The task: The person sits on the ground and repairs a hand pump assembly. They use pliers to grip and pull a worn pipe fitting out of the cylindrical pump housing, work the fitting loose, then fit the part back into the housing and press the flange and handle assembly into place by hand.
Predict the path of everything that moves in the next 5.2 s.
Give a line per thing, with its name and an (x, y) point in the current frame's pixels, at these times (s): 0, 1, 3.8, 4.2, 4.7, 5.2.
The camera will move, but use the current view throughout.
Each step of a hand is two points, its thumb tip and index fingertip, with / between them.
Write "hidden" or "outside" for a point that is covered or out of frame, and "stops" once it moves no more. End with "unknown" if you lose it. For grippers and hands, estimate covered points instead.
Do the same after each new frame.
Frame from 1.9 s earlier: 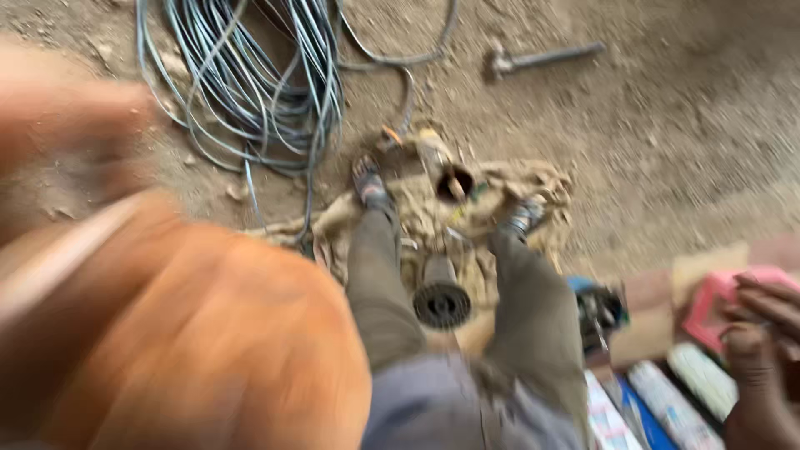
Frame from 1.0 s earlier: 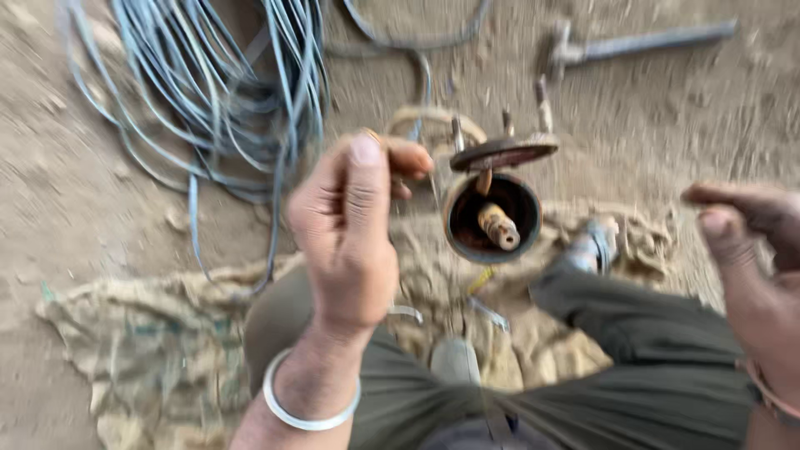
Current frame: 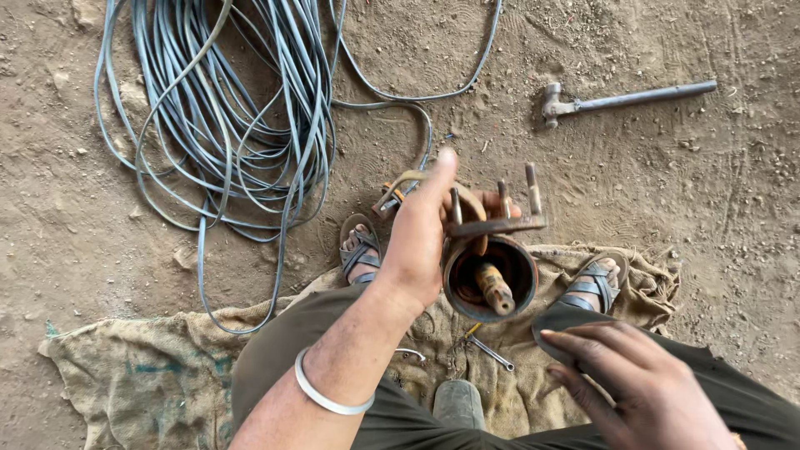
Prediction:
left hand: (439, 160)/(492, 208) (454, 169)/(495, 205) (458, 187)/(469, 192) (439, 185)/(453, 189) (434, 189)/(452, 192) (433, 200)/(455, 200)
right hand: (559, 376)/(551, 334) (534, 408)/(532, 342) outside outside outside outside

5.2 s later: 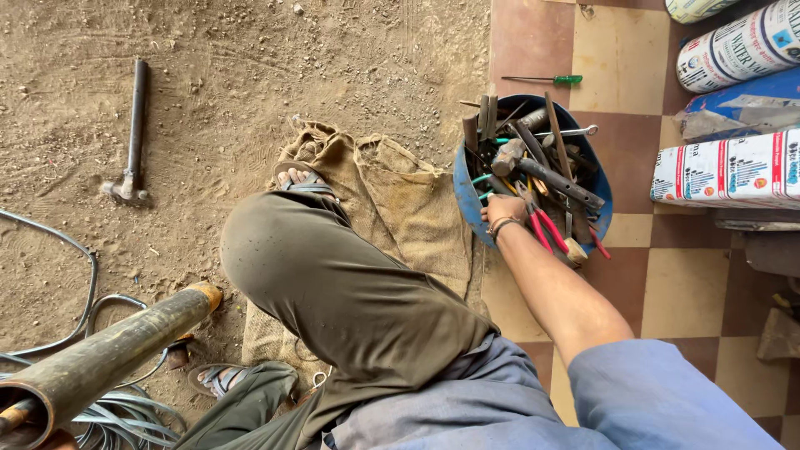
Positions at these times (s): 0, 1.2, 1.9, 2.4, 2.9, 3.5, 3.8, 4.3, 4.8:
cylindrical metal pump housing: (110, 352) (99, 355) (39, 391) (31, 383) outside outside outside outside outside
green-handled side cutters: (485, 190) (479, 217) outside outside outside outside outside outside outside
left hand: outside/(5, 387) outside outside outside outside outside outside outside outside
right hand: (488, 187)/(483, 194) (545, 166)/(554, 186) (353, 297)/(315, 311) (88, 298)/(101, 288) (130, 335)/(163, 326) (71, 371)/(121, 362) (70, 360)/(104, 348) (71, 343)/(110, 332) (64, 346)/(87, 338)

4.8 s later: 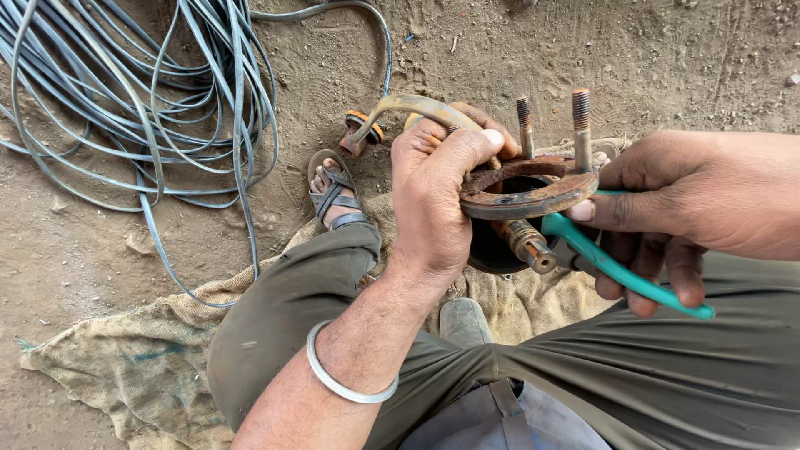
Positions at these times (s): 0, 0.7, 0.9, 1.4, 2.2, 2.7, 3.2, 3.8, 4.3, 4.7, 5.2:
cylindrical metal pump housing: (494, 225) (491, 225) (492, 228) (491, 227) (500, 224) (494, 215) (485, 217) (491, 220) (486, 219) (502, 214) (458, 194)
rusty flange ring with studs: (528, 188) (520, 182) (519, 184) (527, 180) (525, 178) (505, 172) (511, 180) (514, 177) (524, 165) (529, 151) (588, 137)
green-handled side cutters: (588, 231) (602, 219) (602, 220) (594, 224) (583, 215) (623, 221) (601, 233) (595, 224) (607, 229) (679, 240) (673, 218)
left hand: (484, 138)/(505, 153) (478, 134)/(499, 151) (477, 135)/(498, 155) (482, 131)/(503, 146) (483, 128)/(505, 152) (465, 124)/(490, 149) (462, 129)/(490, 142) (468, 113)/(494, 143) (472, 95)/(507, 151) (481, 83)/(511, 141) (537, 65)/(559, 128)
right hand: (561, 206)/(600, 243) (548, 211)/(610, 254) (546, 215)/(595, 256) (532, 226)/(590, 262) (562, 267)/(585, 257) (595, 267)/(636, 266) (574, 244)/(583, 253) (570, 230)/(587, 246) (590, 243)/(599, 252) (658, 256)/(633, 242) (611, 246)/(601, 206)

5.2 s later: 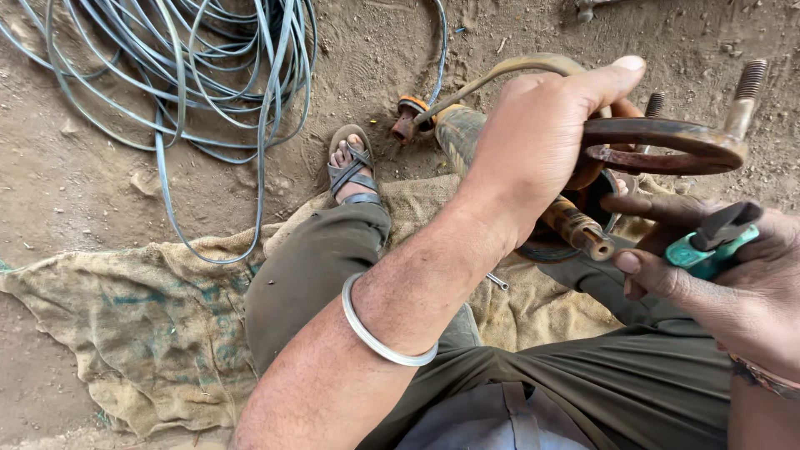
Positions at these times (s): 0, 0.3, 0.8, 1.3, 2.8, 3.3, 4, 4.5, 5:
cylindrical metal pump housing: (512, 181) (514, 184) (527, 196) (520, 186) (502, 159) (497, 156) stops
rusty flange ring with studs: (660, 145) (670, 145) (656, 146) (649, 134) (684, 113) (678, 113) (660, 116) (671, 113) (676, 110)
green-handled side cutters: (710, 245) (692, 258) (649, 251) (633, 263) (689, 201) (669, 199) (692, 224) (677, 202) (677, 201)
left hand: (629, 65)/(629, 133) (640, 69)/(634, 139) (631, 66)/(627, 142) (616, 54)/(622, 122) (641, 9)/(642, 121) (635, 11)/(633, 129) (616, 10)/(615, 134) (628, 10)/(631, 132) (626, 9)/(631, 123)
right hand: (642, 263)/(638, 223) (621, 277)/(617, 243) (604, 265)/(597, 203) (612, 247)/(595, 198) (733, 230)/(728, 221) (712, 231)/(723, 232) (701, 251)/(730, 244) (735, 238)/(726, 203) (720, 242)/(717, 200)

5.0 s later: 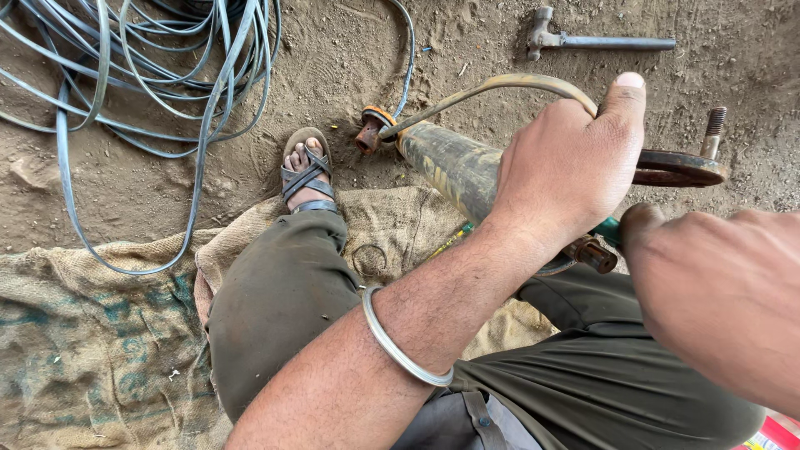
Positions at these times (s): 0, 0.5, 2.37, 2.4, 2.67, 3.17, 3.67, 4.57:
cylindrical metal pump housing: (475, 179) (476, 174) (496, 206) (499, 205) (505, 184) (505, 184) (522, 193) (519, 213)
rusty flange ring with studs: (666, 167) (657, 168) hidden hidden (639, 138) (639, 138) (658, 145) (677, 179)
green-handled side cutters: (610, 231) (724, 260) (378, 239) stops
green-handled needle-nose pliers: hidden hidden (537, 417) (538, 415) (530, 421) hidden hidden (715, 332)
left hand: (630, 77)/(613, 169) (627, 81)/(588, 191) (484, 107)/(490, 143) (484, 107)/(490, 143) (570, 129)/(559, 159) outside/(765, 175) outside/(599, 56) outside/(640, 51)
right hand: (677, 275)/(672, 239) (720, 271)/(719, 282) (526, 411)/(544, 398) (527, 409)/(541, 398) (518, 412)/(527, 410) (648, 420)/(644, 404) outside (722, 384)/(668, 319)

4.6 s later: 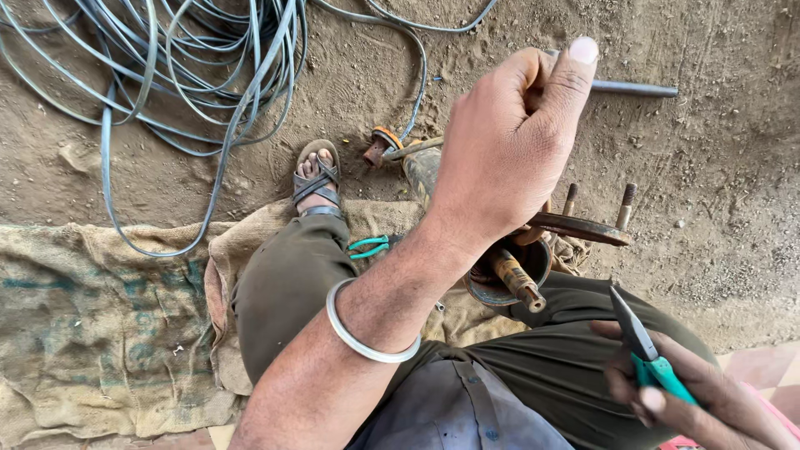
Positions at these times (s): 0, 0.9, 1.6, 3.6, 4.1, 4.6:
cylindrical metal pump housing: (481, 238) (444, 211) (435, 213) hidden (517, 257) (516, 255)
rusty flange ring with studs: (578, 228) (590, 237) hidden hidden (589, 238) (575, 247)
green-handled needle-nose pliers: (648, 359) (597, 283) hidden hidden (495, 328) hidden
left hand: (590, 57)/(554, 129) (600, 57)/(573, 157) (577, 115)/(554, 156) unknown
right hand: (645, 404)/(613, 343) (652, 326)/(644, 301) (620, 297)/(604, 284) (519, 326)/(517, 323) (511, 341)/(515, 341) (470, 292)/(472, 280)

